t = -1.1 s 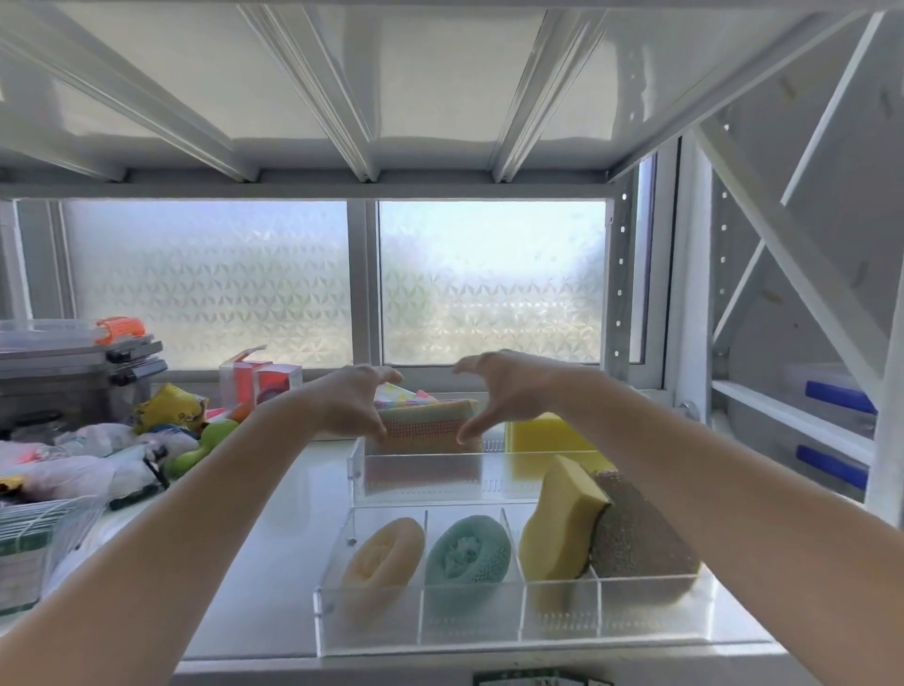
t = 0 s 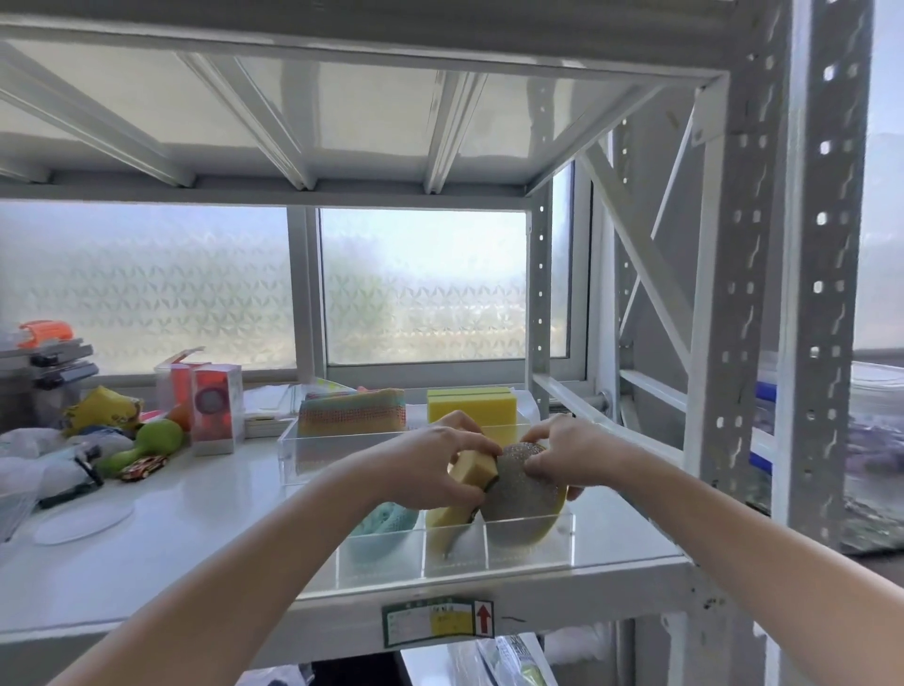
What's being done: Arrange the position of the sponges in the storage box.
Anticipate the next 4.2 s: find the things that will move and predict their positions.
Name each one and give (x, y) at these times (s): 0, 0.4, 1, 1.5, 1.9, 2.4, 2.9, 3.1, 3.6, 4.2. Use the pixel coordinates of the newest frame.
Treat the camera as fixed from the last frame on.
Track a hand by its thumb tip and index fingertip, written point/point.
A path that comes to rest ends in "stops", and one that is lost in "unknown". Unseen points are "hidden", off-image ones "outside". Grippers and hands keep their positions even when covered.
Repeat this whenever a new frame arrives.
gray-faced yellow scouring sponge: (523, 498) (526, 501) (527, 507) (526, 510) (526, 508) (512, 524) stops
left hand: (492, 499)/(509, 452) (495, 501)/(512, 444) (486, 510)/(480, 425) (484, 519)/(479, 434) (471, 477)/(456, 414) (324, 528)/(343, 481) (323, 532)/(346, 482) (328, 532)/(352, 483) (299, 425)/(304, 416) (309, 417)/(307, 414)
right hand: (527, 460)/(516, 440) (527, 461)/(528, 462) (500, 475)/(505, 466) (496, 500)/(500, 481) (498, 466)/(496, 450) (360, 510)/(358, 465) (353, 539)/(367, 485) (349, 538)/(362, 487) (368, 399)/(377, 372) (380, 419)/(384, 399)

